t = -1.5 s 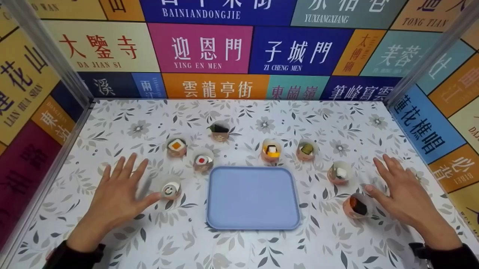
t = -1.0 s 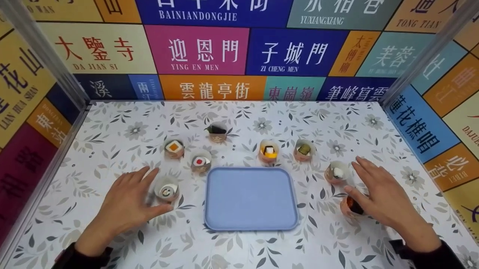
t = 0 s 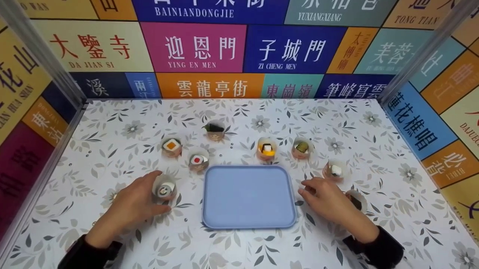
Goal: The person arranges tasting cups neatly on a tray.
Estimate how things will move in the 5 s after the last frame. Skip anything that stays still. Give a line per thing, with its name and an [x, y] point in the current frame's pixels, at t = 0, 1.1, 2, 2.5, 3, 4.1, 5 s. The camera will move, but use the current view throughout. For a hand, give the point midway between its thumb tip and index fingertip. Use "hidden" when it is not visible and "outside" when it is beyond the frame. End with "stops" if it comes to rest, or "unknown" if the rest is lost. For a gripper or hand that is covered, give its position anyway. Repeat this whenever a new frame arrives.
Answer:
paper cup with smiley-face sushi: [165, 190] [165, 190] [186, 177] [210, 172] [219, 173] stops
left hand: [171, 186] [175, 185] [194, 174] [216, 167] [225, 171] [220, 166] [204, 167]
right hand: [305, 184] [295, 194] stops

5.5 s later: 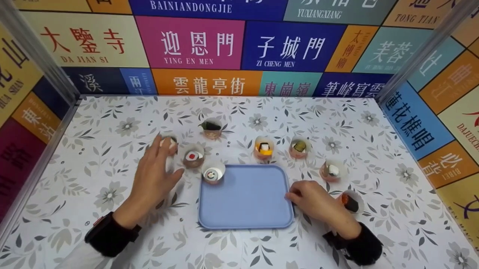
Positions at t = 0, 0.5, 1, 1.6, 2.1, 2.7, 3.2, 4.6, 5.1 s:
paper cup with orange-centered square sushi: [169, 144] [169, 144] [169, 144] [168, 141] [168, 142] [169, 142] [178, 138] [235, 151] [242, 162]
left hand: [181, 151] [172, 138] [174, 133] [176, 131] [175, 135] [177, 136] [185, 131] [244, 147] [250, 157]

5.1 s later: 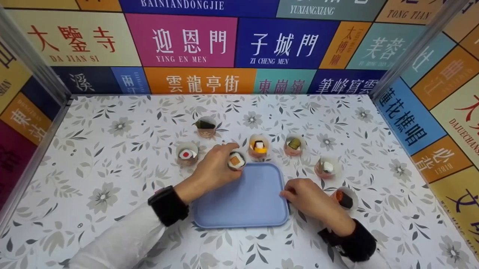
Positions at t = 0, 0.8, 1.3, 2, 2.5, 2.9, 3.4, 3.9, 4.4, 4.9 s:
paper cup with orange-centered square sushi: [236, 161] [234, 168] [232, 171] stops
left hand: [244, 156] [241, 166] [239, 166] [241, 165] [227, 156] [197, 152] [181, 149] [189, 150] [195, 150] [196, 151]

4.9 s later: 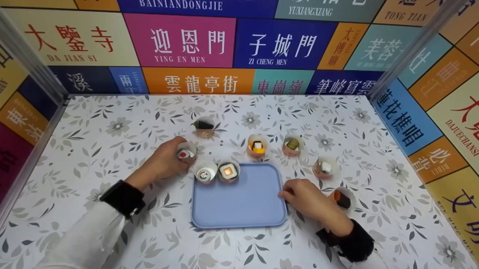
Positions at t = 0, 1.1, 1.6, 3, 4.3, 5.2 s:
paper cup with red-dot sushi: [185, 154] [202, 146] [221, 145] [254, 165] [251, 171] [251, 172]
left hand: [194, 151] [213, 144] [231, 141] [262, 165] [261, 165] [208, 151]

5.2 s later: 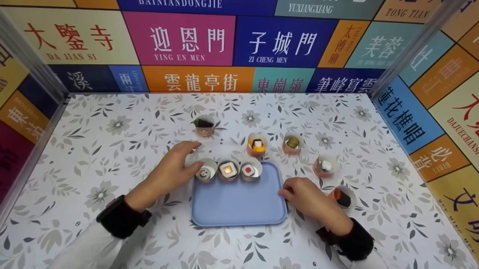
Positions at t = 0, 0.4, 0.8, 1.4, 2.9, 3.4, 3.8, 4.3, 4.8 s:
paper cup with dark seaweed cone sushi: [204, 126] [204, 126] [204, 126] [204, 125] [205, 124] [208, 126] [211, 122] [228, 127] [245, 137]
left hand: [207, 150] [199, 134] [204, 124] [210, 120] [213, 122] [217, 124] [221, 120] [237, 124] [255, 134]

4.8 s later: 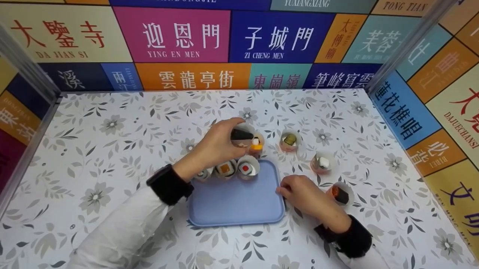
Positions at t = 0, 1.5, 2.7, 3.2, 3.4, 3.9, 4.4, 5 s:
paper cup with dark seaweed cone sushi: [242, 135] [281, 162] [275, 167] [274, 167] [273, 167] [271, 168] [269, 168] [267, 167]
left hand: [252, 132] [290, 157] [279, 164] [278, 165] [277, 165] [273, 166] [275, 162] [246, 143]

